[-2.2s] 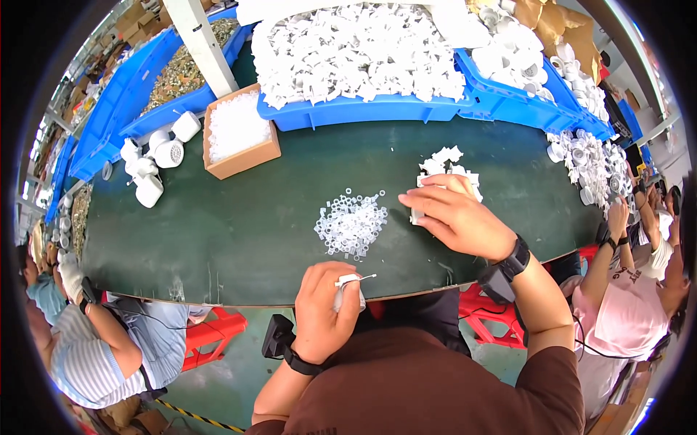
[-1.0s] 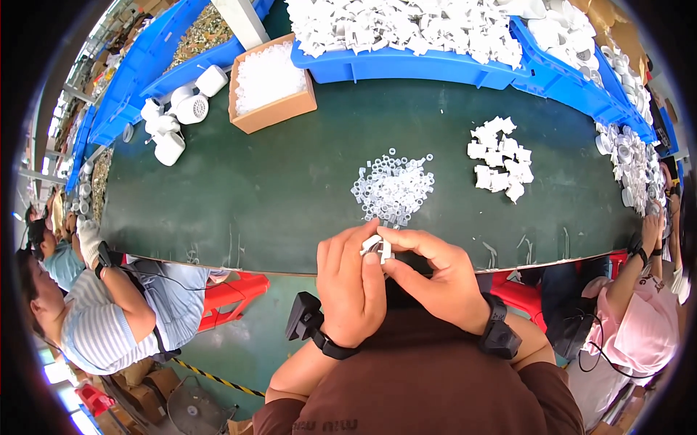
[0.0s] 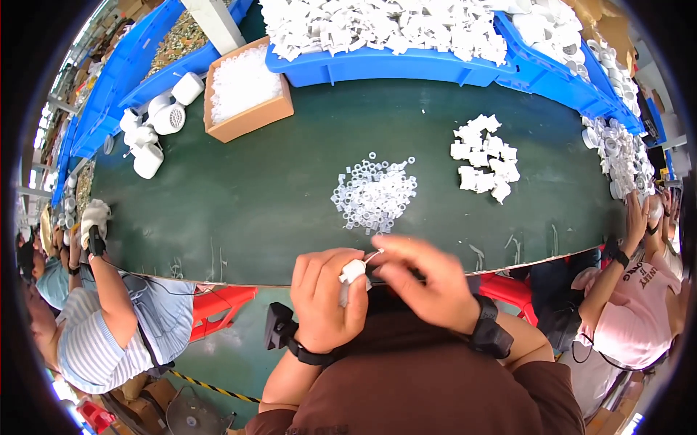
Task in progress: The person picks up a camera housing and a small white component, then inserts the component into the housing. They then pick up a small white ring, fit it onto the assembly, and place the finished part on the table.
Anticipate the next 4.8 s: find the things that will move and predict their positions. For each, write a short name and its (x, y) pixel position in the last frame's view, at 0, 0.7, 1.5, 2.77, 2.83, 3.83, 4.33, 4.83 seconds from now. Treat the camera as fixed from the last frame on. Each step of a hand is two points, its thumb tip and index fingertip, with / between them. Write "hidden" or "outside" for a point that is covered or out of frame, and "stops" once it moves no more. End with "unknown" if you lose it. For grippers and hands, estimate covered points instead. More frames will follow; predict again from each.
white camera housing: (351, 285) (369, 281) (366, 282) (143, 179) stops
small white plastic component: (354, 269) (381, 267) (376, 264) hidden hidden hidden hidden hidden
left hand: (362, 276)/(359, 254) (378, 273)/(377, 256) (375, 271)/(370, 266) (308, 227)/(303, 217) (310, 227)/(304, 217) stops
right hand: (394, 260)/(386, 234) (404, 264)/(397, 257) (390, 262)/(383, 254) (473, 217)/(480, 212) (472, 221)/(479, 215) (487, 219)/(488, 213) stops

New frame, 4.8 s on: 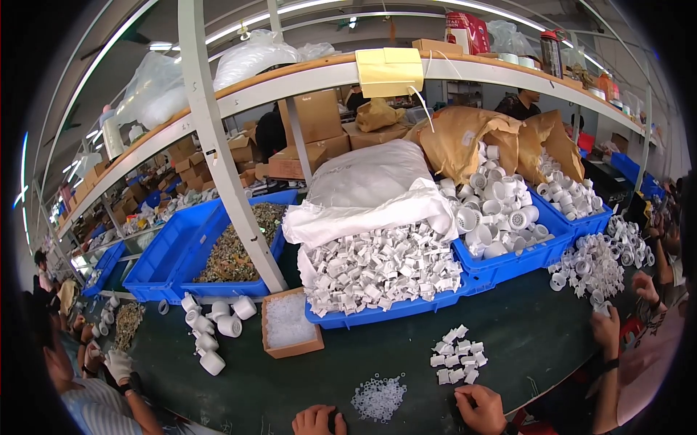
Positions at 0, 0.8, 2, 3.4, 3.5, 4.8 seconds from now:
white camera housing: hidden (563, 322) outside outside outside outside
small white plastic component: hidden hidden hidden (468, 374) (468, 375) (385, 430)
right hand: (460, 394)/(461, 392) (524, 350)/(531, 336) outside/(357, 418) (452, 389)/(456, 381) (460, 385)/(463, 375) outside/(380, 422)

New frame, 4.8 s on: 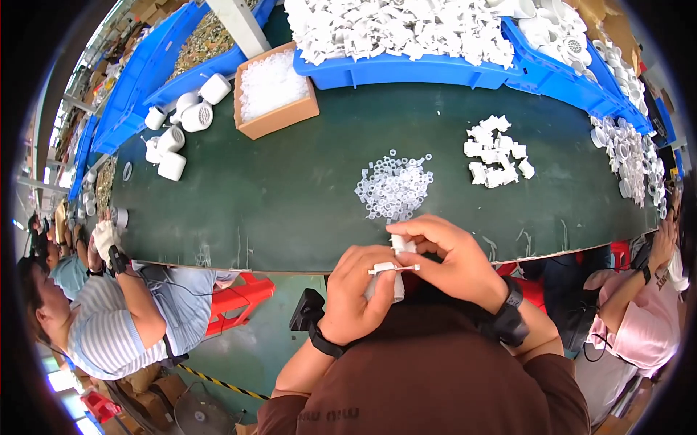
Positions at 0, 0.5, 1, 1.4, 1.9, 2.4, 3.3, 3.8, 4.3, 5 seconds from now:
white camera housing: (386, 284) (362, 251) (358, 247) (355, 263) (375, 265) (380, 263) (371, 264) (358, 267) (166, 168) (166, 168)
white camera housing: hidden hidden hidden hidden hidden hidden hidden (603, 194) (607, 199) (391, 246)
small white plastic component: (402, 244) (379, 248) (372, 245) (364, 248) (387, 256) (391, 251) hidden hidden hidden hidden
small translucent white ring: hidden hidden hidden hidden hidden (438, 183) (380, 241) hidden hidden hidden
left hand: (388, 269)/(393, 263) (366, 247)/(367, 225) (366, 259)/(367, 228) (373, 258)/(363, 233) (379, 266)/(383, 244) (385, 263)/(387, 242) (385, 262)/(377, 246) (356, 266)/(357, 251) (292, 227)/(278, 202) (399, 273)/(372, 223)
right hand: (406, 255)/(396, 230) (387, 263)/(374, 230) (375, 258)/(371, 229) (384, 252)/(373, 232) (437, 202)/(432, 196) (439, 187)/(440, 180) (394, 254)/(385, 243) (393, 259)/(386, 252) (594, 194)/(616, 184) (401, 283)/(396, 226)

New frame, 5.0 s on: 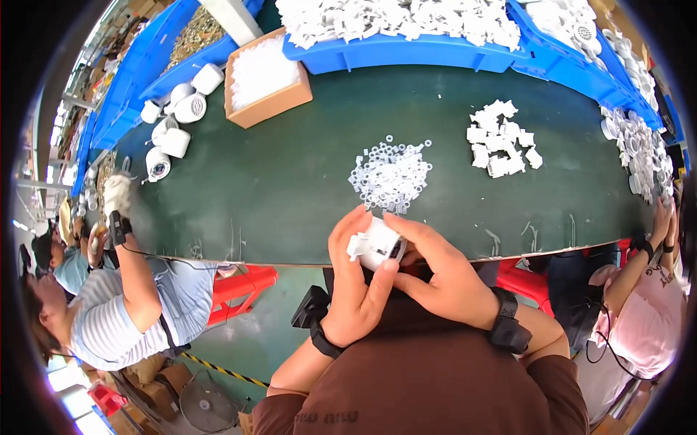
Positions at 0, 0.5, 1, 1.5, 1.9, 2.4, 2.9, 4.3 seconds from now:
white camera housing: (378, 244) (363, 254) (386, 255) (379, 260) (397, 273) (385, 276) (364, 244) (367, 256)
small white plastic component: (498, 167) (498, 167) (498, 167) (500, 163) (435, 228) (403, 230) (380, 244) (378, 241)
left hand: (395, 268)/(365, 214) (377, 251)/(377, 232) (385, 248)/(385, 239) (374, 245)/(377, 242) (392, 251)/(403, 251) (390, 260)/(398, 254) (368, 248)/(370, 220) (374, 250)/(376, 229)
right hand: (397, 278)/(391, 218) (394, 254)/(388, 245) (399, 255)/(396, 245) (506, 175)/(504, 153) (447, 231)/(439, 205) (411, 239)/(398, 210) (386, 263)/(382, 228) (431, 197)/(428, 186)

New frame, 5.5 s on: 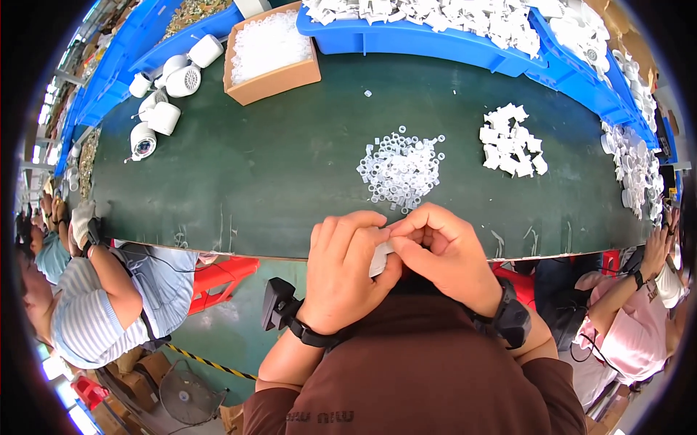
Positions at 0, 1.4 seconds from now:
white camera housing: (380, 258) (158, 171)
left hand: (388, 252)/(386, 233) (351, 93)/(355, 90)
right hand: (399, 246)/(388, 234) (503, 227)/(501, 221)

